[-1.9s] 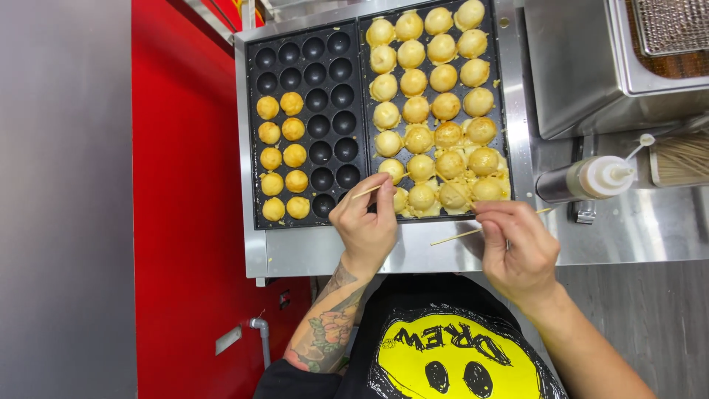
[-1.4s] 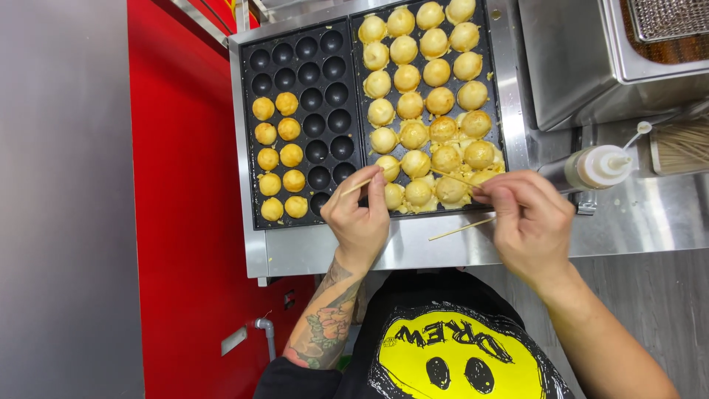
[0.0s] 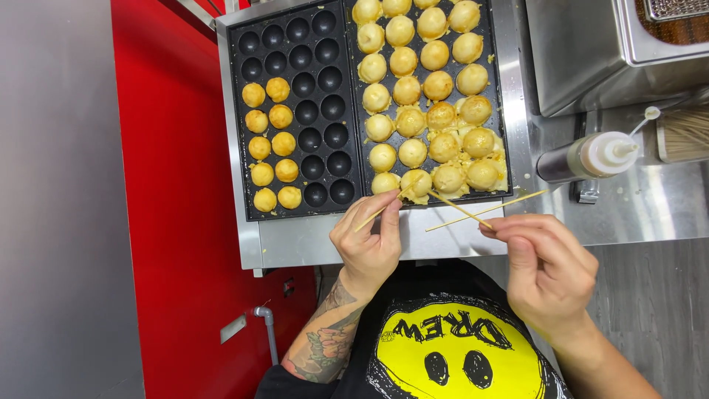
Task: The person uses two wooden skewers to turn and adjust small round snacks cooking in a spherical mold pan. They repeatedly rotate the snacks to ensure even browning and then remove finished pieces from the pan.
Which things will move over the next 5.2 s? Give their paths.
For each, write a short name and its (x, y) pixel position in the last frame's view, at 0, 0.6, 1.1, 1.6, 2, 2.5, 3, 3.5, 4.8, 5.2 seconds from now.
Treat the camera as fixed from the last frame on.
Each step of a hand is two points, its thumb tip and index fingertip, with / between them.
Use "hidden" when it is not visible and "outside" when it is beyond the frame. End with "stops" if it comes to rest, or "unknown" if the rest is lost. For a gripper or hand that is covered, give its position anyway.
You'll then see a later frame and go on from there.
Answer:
wooden skewer: (381, 208) (362, 194) (357, 207) (364, 210) (376, 207) (368, 212) (363, 221) (340, 213) (332, 215) (330, 229)
wooden skewer: (468, 214) (486, 207) (480, 205) (472, 203) (454, 213) (454, 210) (461, 211) (414, 202) (421, 208) (441, 223)
left hand: (396, 199)/(393, 191) (373, 186)/(371, 179) (375, 194)/(374, 186) (378, 199)/(376, 190) (384, 199)/(383, 192) (380, 200)/(379, 194) (373, 209)/(370, 205) (346, 205)/(346, 198) (335, 209)/(332, 202) (335, 223)/(333, 214)
right hand: (512, 226)/(500, 231) (517, 199)/(499, 208) (515, 205)/(503, 208) (505, 196)/(489, 204) (473, 230)/(472, 227) (465, 231)/(466, 226) (488, 232)/(485, 234) (424, 215)/(423, 212) (435, 230)/(434, 226) (460, 250)/(460, 249)

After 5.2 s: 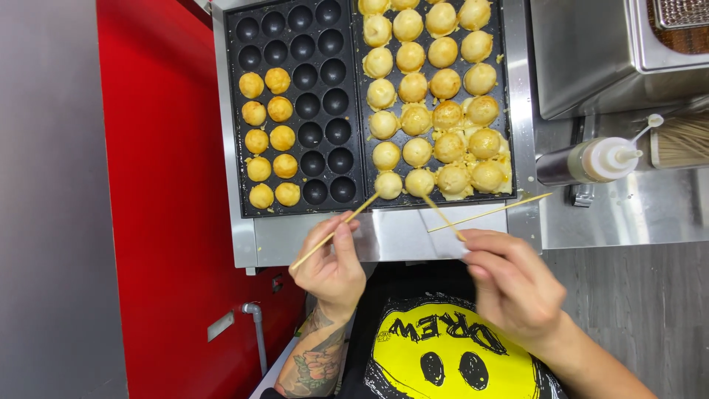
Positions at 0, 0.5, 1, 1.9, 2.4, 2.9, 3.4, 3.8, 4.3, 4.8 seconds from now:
wooden skewer: (336, 231) (409, 216) (393, 208) (406, 212) (412, 220) (411, 215) (417, 217) (409, 185) (438, 167) (454, 205)
wooden skewer: (452, 226) (506, 215) (545, 223) (527, 200) (520, 217) (496, 217) (504, 198) (501, 213) (507, 202) (507, 213)
left hand: (341, 224)/(339, 215) (421, 209)/(421, 198) (410, 196)/(410, 186) (417, 204)/(416, 195) (420, 213)/(420, 204) (420, 207)/(420, 199) (425, 210)/(425, 201) (416, 180)/(415, 172) (447, 167)/(447, 160) (462, 201)/(464, 196)
right hand: (471, 254)/(472, 253) (533, 235)/(526, 236) (588, 220)/(564, 225) (554, 190)/(537, 197) (566, 234)/(559, 238) (519, 236)/(516, 236) (542, 219)/(537, 221) (526, 234)/(522, 236) (538, 228)/(532, 228) (538, 252)/(536, 252)

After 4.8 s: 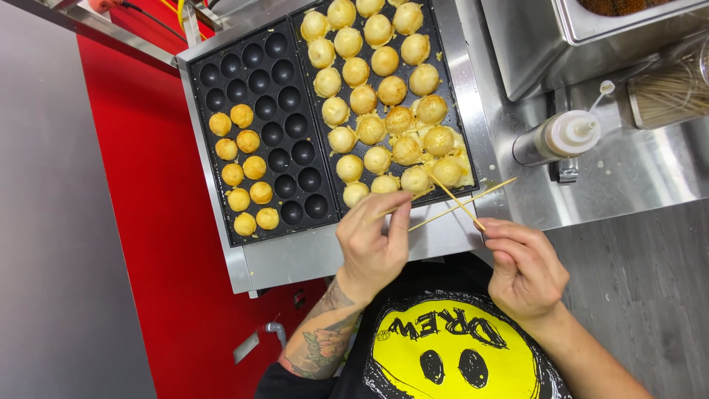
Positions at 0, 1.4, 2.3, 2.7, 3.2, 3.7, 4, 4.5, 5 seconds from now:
wooden skewer: (397, 206) (400, 191) (395, 199) (390, 202) (390, 202) (396, 193) (390, 203) (402, 220) (371, 242)
wooden skewer: (460, 205) (450, 208) (453, 198) (457, 201) (467, 207) (458, 209) (457, 213) (456, 213) (447, 212)
left hand: (405, 201)/(404, 196) (403, 187)/(405, 181) (401, 194)/(402, 187) (401, 192)/(401, 184) (401, 190)/(402, 183) (401, 189)/(402, 182) (398, 193)/(398, 185) (406, 211)/(405, 207) (375, 234)/(373, 230)
right hand: (494, 239)/(493, 240) (468, 256)/(472, 249) (477, 223)/(475, 223) (483, 243)/(484, 239) (494, 253)/(496, 250) (474, 255)/(476, 251) (469, 240)/(469, 240) (478, 239)/(478, 239) (466, 252)/(468, 250)

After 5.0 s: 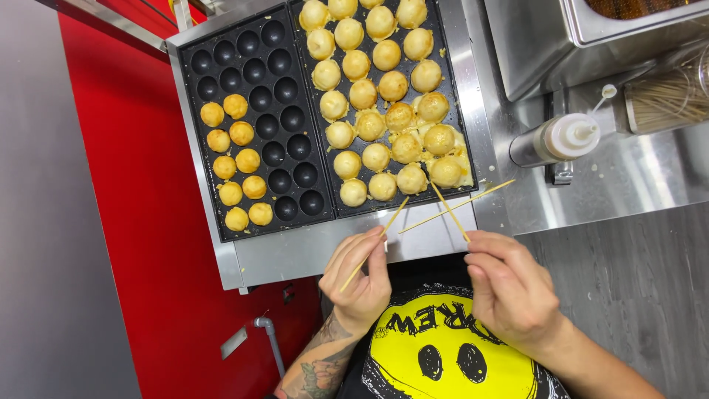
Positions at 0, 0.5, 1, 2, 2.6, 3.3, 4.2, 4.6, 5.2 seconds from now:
wooden skewer: (374, 245) (365, 236) (419, 217) (399, 217) (428, 219) (435, 222) (430, 188) (401, 165) (402, 183)
wooden skewer: (452, 215) (478, 212) (493, 215) (505, 212) (492, 210) (498, 212) (496, 169) (501, 181) (505, 173)
round batter ball: (445, 172) (445, 173) (451, 174) (448, 175) (454, 176) stops
left hand: (378, 237)/(377, 233) (373, 225)/(370, 215) (430, 205)/(431, 197) (414, 201)/(414, 192) (435, 210)/(435, 205) (441, 213)/(443, 211) (439, 182)/(441, 175) (413, 158)/(411, 152) (413, 172)/(414, 166)
right hand: (471, 256)/(473, 255) (498, 247)/(498, 245) (510, 244)/(509, 243) (550, 222)/(537, 223) (510, 246)/(510, 244) (520, 247)/(518, 247) (529, 170)/(512, 175) (541, 182)/(530, 188) (547, 188)/(542, 190)

